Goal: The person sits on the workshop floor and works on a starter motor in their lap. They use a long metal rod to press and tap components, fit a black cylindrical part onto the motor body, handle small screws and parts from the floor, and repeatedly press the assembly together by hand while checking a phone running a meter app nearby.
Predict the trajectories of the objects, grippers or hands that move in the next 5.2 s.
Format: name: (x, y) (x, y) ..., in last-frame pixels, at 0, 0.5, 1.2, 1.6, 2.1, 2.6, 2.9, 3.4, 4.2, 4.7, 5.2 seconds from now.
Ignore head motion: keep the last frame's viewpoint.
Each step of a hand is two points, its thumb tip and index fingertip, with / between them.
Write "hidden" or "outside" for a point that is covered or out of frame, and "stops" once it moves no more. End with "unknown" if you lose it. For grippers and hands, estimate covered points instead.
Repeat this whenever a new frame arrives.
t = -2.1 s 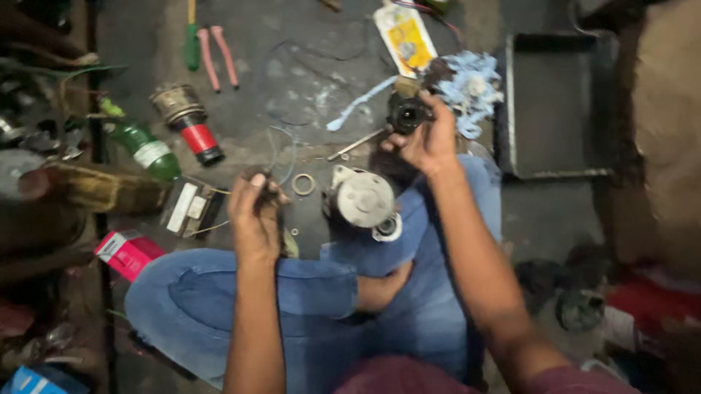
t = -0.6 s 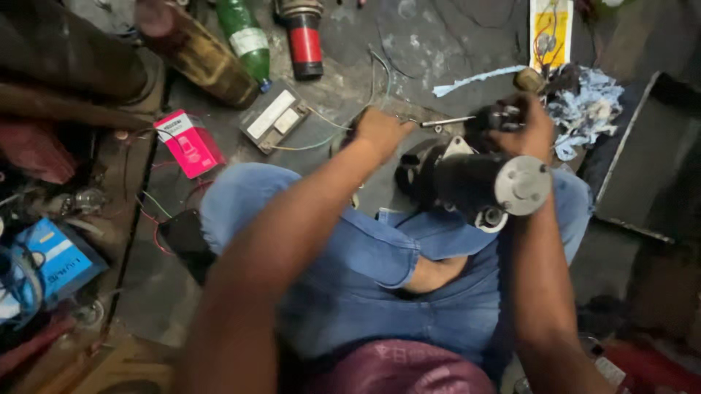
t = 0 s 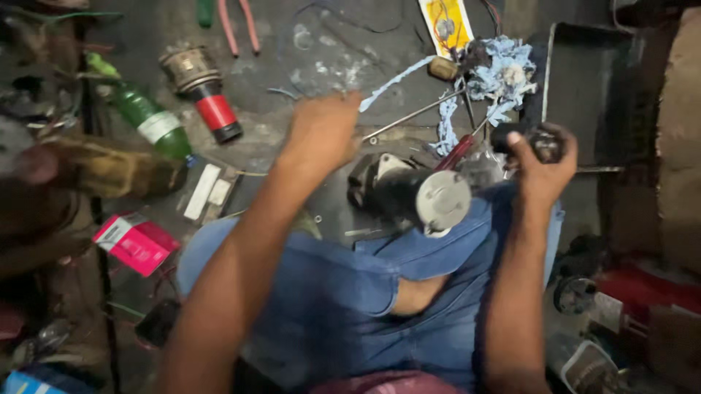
black cylindrical solenoid: (530, 142) (425, 114) (229, 72) (192, 78) (170, 68) (189, 67) (252, 80) (419, 228) (510, 226) (482, 240) (476, 242)
clear plastic bag: (484, 170) (484, 170) (484, 170) (484, 170) (493, 132) (494, 89) (485, 91) stops
small coil spring: hidden hidden hidden hidden hidden (458, 204) (444, 213) (485, 245) (469, 251) (459, 254) (461, 257)
left hand: (356, 135)/(352, 104) (411, 125)/(408, 98) (150, 41)/(239, 51) (110, 60)/(193, 56) (88, 57)/(176, 44) (111, 55)/(198, 46) (175, 55)/(253, 42) (398, 214)/(413, 194) (430, 218)/(428, 199) (459, 266)/(455, 244) (457, 267)/(452, 252)
right hand: (511, 137)/(544, 124) (415, 142)/(441, 98) (433, 150)/(437, 151) (447, 138)/(450, 137) (485, 123)/(489, 118) (461, 212)/(464, 200) (437, 218)/(443, 207) (465, 263)/(483, 232) (537, 208)/(488, 214) (514, 221)/(477, 225) (505, 224)/(472, 226)

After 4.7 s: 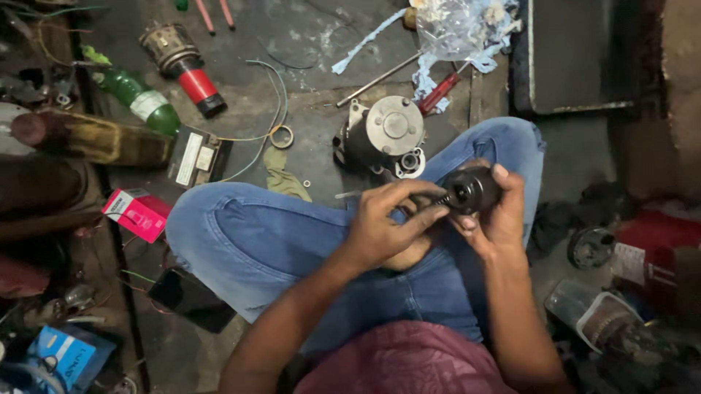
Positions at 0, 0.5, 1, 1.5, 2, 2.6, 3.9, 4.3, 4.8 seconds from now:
black cylindrical solenoid: (472, 190) (465, 193) (453, 175) (444, 162) (444, 162) (441, 162) (430, 159) (431, 164) (428, 156)
small coil spring: (440, 200) (442, 204) (422, 174) hidden hidden hidden hidden hidden hidden
left hand: (441, 212)/(436, 191) (439, 213)/(434, 200) (419, 178)/(416, 169) (414, 174)/(409, 162) (415, 173)/(407, 158) (411, 180)/(405, 157) (383, 173)/(393, 171) (372, 166)/(365, 159) (356, 154)/(354, 129)
right hand: (503, 167)/(466, 176) (493, 170)/(462, 177) (474, 159)/(464, 160) (445, 150)/(459, 144) (447, 151)/(458, 143) (438, 154)/(457, 141) (405, 175)/(448, 133) (401, 174)/(428, 140) (401, 172)/(426, 139)

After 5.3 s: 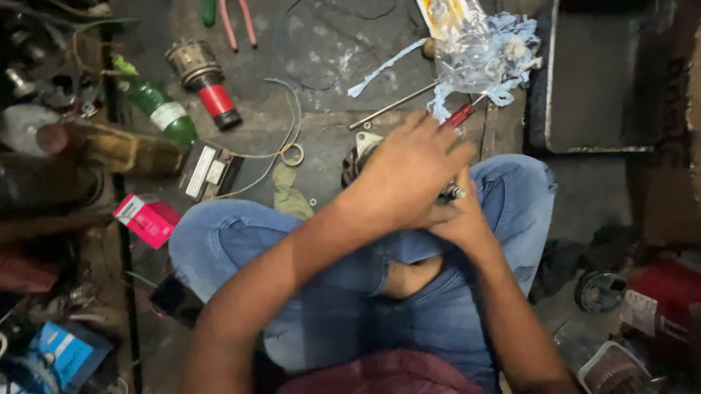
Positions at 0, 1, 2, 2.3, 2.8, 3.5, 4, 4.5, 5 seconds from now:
black cylindrical solenoid: (449, 194) hidden hidden (462, 205) (432, 155) (414, 158) (418, 166) (436, 168) (432, 160)
starter motor body: (375, 162) (384, 180) (380, 196) (372, 169) (385, 143) (369, 145) (375, 152) (390, 157) (387, 160)
clear plastic bag: (471, 59) (552, 14) hidden hidden hidden outside stops
olive green cloth: (288, 193) (288, 193) (288, 193) (288, 193) (288, 193) (248, 178) (255, 156) stops
dark greasy rag wad: hidden (467, 48) (477, 46) (475, 32) stops
left hand: (450, 207)/(459, 159) (442, 239)/(444, 214) (444, 244)/(436, 219) (441, 227)/(451, 179) (307, 109)/(289, 93) (226, 123)/(221, 116) (262, 113)/(224, 87) (356, 141)/(361, 95) (403, 198)/(405, 130)
right hand: (412, 210)/(437, 162) (556, 43)/(617, 10) (473, 82)/(482, 68) (446, 102)/(455, 69) (437, 150)/(433, 125) (393, 170)/(406, 127) (394, 181)/(413, 134) (407, 183)/(421, 150) (450, 177)/(426, 124)

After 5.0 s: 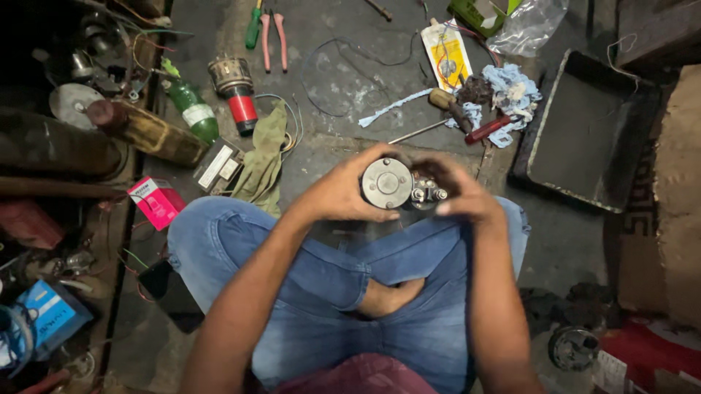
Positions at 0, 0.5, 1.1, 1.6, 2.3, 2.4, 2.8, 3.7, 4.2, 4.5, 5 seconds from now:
black cylindrical solenoid: (425, 193) (426, 198) (425, 205) (423, 208) (420, 206) (419, 205) (426, 204) (426, 196) stops
starter motor body: (384, 186) (387, 192) (384, 203) (381, 210) (373, 203) (375, 203) (382, 201) (381, 189) stops
light blue tattered rag: (512, 94) (512, 94) (508, 85) (574, 36) (500, 75) stops
dark greasy rag wad: (475, 91) (477, 89) (478, 91) (472, 83) (461, 69) stops
left hand: (394, 220)/(403, 160) (393, 230)/(406, 167) (390, 240)/(402, 179) (381, 245)/(399, 186) (377, 239)/(393, 179) (379, 239)/(392, 177) (378, 241)/(399, 178) (391, 136)/(390, 134) (394, 135)/(393, 140) (394, 131)/(392, 134) (394, 130)/(393, 128)
right hand: (439, 211)/(424, 161) (453, 110)/(472, 83) (478, 99)/(526, 80) (600, 47)/(617, 34) (513, 105)/(517, 97) (512, 109)/(518, 111) (506, 112)/(518, 109) (402, 143)/(407, 131) stops

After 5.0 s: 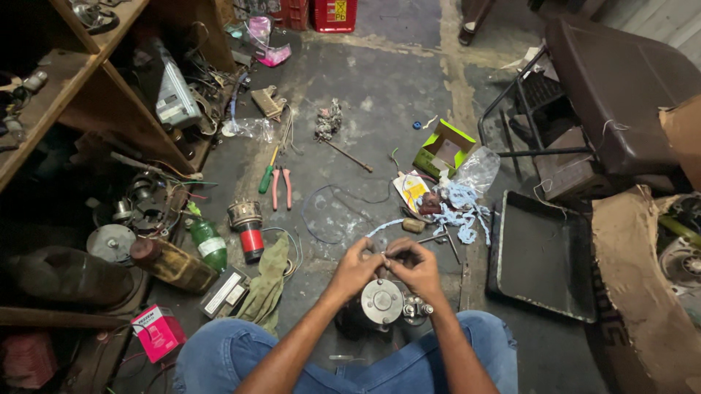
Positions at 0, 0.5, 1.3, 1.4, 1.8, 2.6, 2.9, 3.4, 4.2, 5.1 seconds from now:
black cylindrical solenoid: (415, 310) (415, 310) (415, 310) (415, 310) (415, 310) (415, 310) (415, 310) (415, 310) (391, 297) (343, 312)
left hand: (381, 253)/(379, 251) (382, 253)/(381, 258) (381, 253)/(382, 261) (382, 252)/(383, 262) (382, 252)/(383, 261) (380, 254)/(381, 260) (381, 256)/(381, 264) (375, 250)/(380, 258) (395, 302)/(390, 290) (358, 320)/(352, 286)
right hand: (385, 261)/(389, 252) (386, 262)/(390, 253) (386, 263)/(390, 255) (387, 263)/(391, 255) (386, 263)/(390, 255) (392, 264)/(392, 246) (392, 263)/(391, 254) (422, 261)/(422, 253) (370, 303)/(372, 279) (376, 316)/(364, 272)

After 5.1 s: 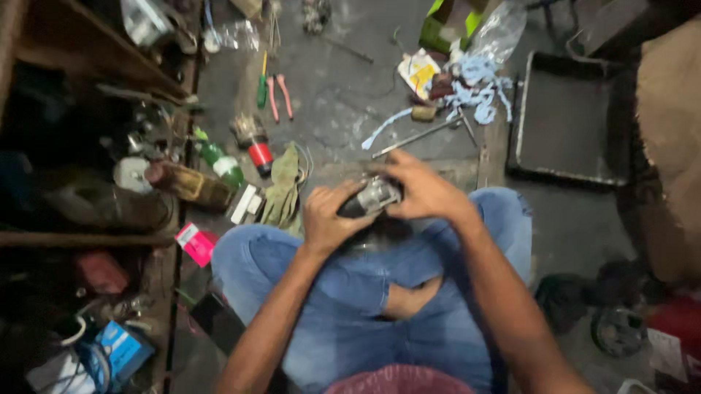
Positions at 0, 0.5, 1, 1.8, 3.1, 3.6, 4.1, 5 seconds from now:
left hand: (374, 214)/(362, 184) (387, 225)/(362, 183) (395, 230)/(367, 195) (381, 229)/(360, 197) (364, 242)/(359, 204) (375, 238)/(356, 202) (358, 239)/(353, 204) (375, 231)/(352, 201)
right hand: (391, 208)/(374, 168) (408, 191)/(406, 182) (400, 189)/(400, 179) (390, 217)/(393, 193) (392, 227)/(390, 203) (392, 222)/(389, 199) (389, 224)/(388, 200) (390, 215)/(386, 193)

